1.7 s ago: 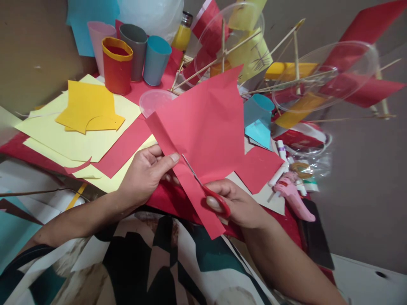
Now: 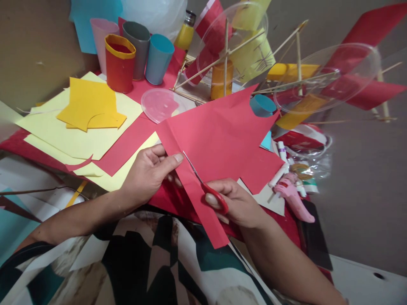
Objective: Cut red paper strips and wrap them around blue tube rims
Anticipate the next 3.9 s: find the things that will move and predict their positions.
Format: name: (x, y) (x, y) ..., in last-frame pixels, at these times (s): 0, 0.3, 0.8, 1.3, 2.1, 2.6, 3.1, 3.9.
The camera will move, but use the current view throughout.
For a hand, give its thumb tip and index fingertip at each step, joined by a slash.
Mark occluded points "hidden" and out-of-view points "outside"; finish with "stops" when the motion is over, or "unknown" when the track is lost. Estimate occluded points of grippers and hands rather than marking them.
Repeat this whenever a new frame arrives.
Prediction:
large red paper sheet: (219, 136) (220, 138) (222, 141) (222, 142) (224, 144) (227, 143) (231, 146) (236, 145)
red paper strip: (200, 203) (205, 212) (203, 199) (200, 199) (198, 196) (200, 198) (202, 203) (199, 211)
left hand: (191, 157)/(190, 157) (195, 162)/(190, 167) (186, 151)/(185, 151) (189, 153)/(186, 151) (186, 150)/(184, 153) (189, 154)/(190, 157) (197, 159)/(187, 170) (189, 154)/(187, 166)

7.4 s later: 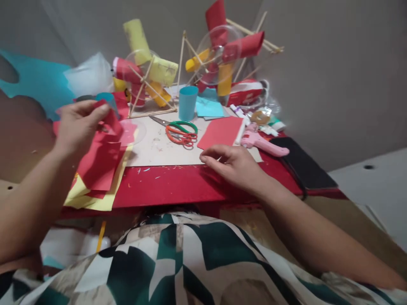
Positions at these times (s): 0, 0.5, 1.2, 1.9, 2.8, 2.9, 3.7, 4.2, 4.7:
large red paper sheet: (99, 152) (79, 144) stops
red paper strip: (109, 119) (156, 123) (175, 143) (216, 74) (173, 117) (167, 143) (187, 72) (170, 126) (166, 158)
blue plastic cup: (188, 103) (188, 103) (188, 103) (188, 103) (171, 120) (166, 133) (163, 137) (167, 132) (167, 132)
left hand: (113, 108)/(113, 113) (152, 120)/(147, 120) (154, 128)/(147, 129) (149, 127)/(146, 128) (148, 135)/(147, 118) (153, 142)/(149, 115) (148, 146)/(150, 125) (153, 152)/(162, 139) (159, 164)/(168, 165)
right hand: (202, 157)/(200, 160) (166, 139)/(166, 134) (173, 131)/(169, 124) (204, 94)/(207, 97) (176, 119)/(175, 123) (171, 135)/(168, 142) (162, 109)/(180, 123) (167, 154)/(178, 153) (167, 184)/(176, 180)

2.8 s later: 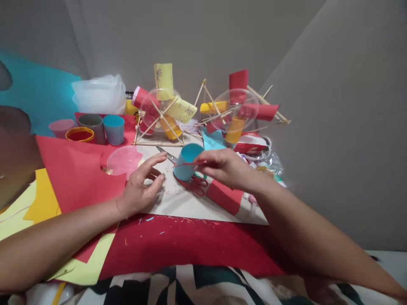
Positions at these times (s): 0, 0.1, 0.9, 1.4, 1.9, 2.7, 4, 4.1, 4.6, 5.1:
red paper strip: (194, 164) (188, 198) (243, 146) (214, 203) (198, 237) (199, 206) (189, 196) stops
blue plastic cup: (188, 162) (182, 178) (184, 190) (187, 183) stops
left hand: (164, 179)/(167, 162) (170, 192)/(178, 168) (172, 208)/(190, 197) (185, 228)/(201, 218) (193, 252)/(203, 253) (190, 214)/(189, 208) (181, 205)/(178, 201) (182, 206)/(180, 199) (184, 200)/(189, 198) (185, 205)/(188, 197)
right hand: (198, 168)/(194, 171) (194, 191)/(189, 197) (205, 177)/(217, 191) (218, 258)/(221, 243) (208, 296)/(214, 281) (210, 206)/(201, 202) (207, 200)/(197, 203) (206, 200)/(197, 203) (203, 200)/(200, 203) (197, 204)/(194, 202)

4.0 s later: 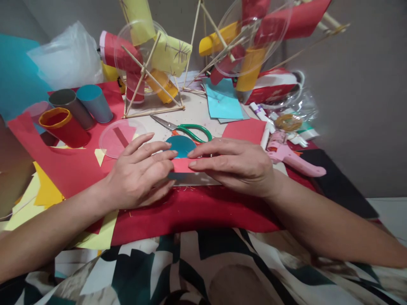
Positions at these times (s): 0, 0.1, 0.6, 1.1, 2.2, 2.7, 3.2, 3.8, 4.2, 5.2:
red paper strip: (182, 165) (182, 166) (184, 168) (182, 168) (184, 167) (181, 158) (191, 158) (190, 186) (188, 183) (188, 190)
left hand: (174, 177)/(170, 173) (175, 177)/(172, 170) (175, 171)/(180, 168) (178, 176)/(180, 167) (185, 173)/(180, 169) (180, 163)/(180, 159) (172, 164)/(192, 156) (191, 188)/(185, 182) (183, 180)/(187, 176) (181, 177)/(180, 189)
right hand: (202, 167)/(190, 172) (202, 167)/(190, 172) (197, 168)/(193, 172) (190, 173)/(187, 172) (189, 169)/(188, 172) (201, 162)/(184, 160) (214, 159)/(197, 161) (196, 182)/(188, 179) (200, 178)/(187, 178) (197, 180)/(192, 187)

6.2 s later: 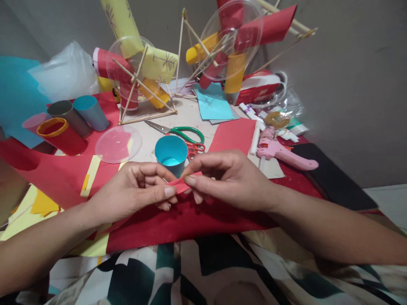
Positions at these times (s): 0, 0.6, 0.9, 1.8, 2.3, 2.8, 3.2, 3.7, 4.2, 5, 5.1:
red paper strip: (180, 186) (181, 188) (183, 181) (188, 187) (187, 188) (194, 206) (187, 204) (190, 196) (200, 205) (201, 210) (200, 210)
left hand: (180, 187)/(179, 186) (184, 189)/(176, 198) (183, 185)/(176, 190) (184, 192)/(184, 199) (180, 193)/(182, 199) (186, 209)/(184, 221) (180, 205)/(184, 195) (178, 197)/(176, 195) (177, 203)/(187, 202) (184, 207)/(179, 206) (185, 208)/(183, 209)
right hand: (184, 184)/(184, 187) (176, 186)/(193, 194) (189, 173)/(203, 185) (201, 182)/(218, 197) (206, 181)/(220, 189) (193, 203)/(209, 209) (194, 204)/(212, 211) (203, 200)/(215, 205) (197, 212)/(205, 213) (195, 214)/(206, 219) (194, 213)/(207, 219)

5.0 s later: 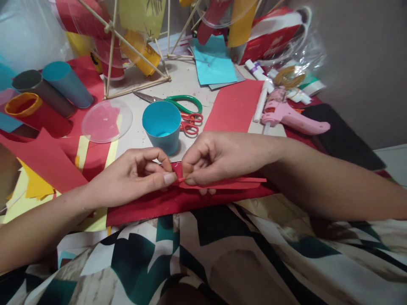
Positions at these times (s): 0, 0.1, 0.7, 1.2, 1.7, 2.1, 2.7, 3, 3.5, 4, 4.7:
red paper strip: (194, 184) (194, 184) (186, 184) (184, 177) (191, 180) (203, 170) (205, 173) (204, 176) (208, 178) (196, 177) (178, 174)
left hand: (177, 182)/(172, 182) (178, 183)/(176, 184) (179, 183)/(176, 188) (173, 174)/(173, 179) (170, 173)/(171, 175) (155, 167)/(157, 158) (157, 160)/(147, 169) (159, 143)/(145, 167) (168, 174)/(150, 189) (169, 179)/(159, 191) (165, 187)/(161, 192)
right hand: (188, 187)/(200, 192) (187, 187)/(200, 192) (178, 185)/(183, 196) (183, 182)/(195, 188) (177, 179)/(186, 186) (181, 172)/(192, 178) (182, 173)/(195, 181) (183, 179)/(197, 187) (184, 182)/(198, 187) (183, 188)/(193, 186) (186, 180)/(196, 181)

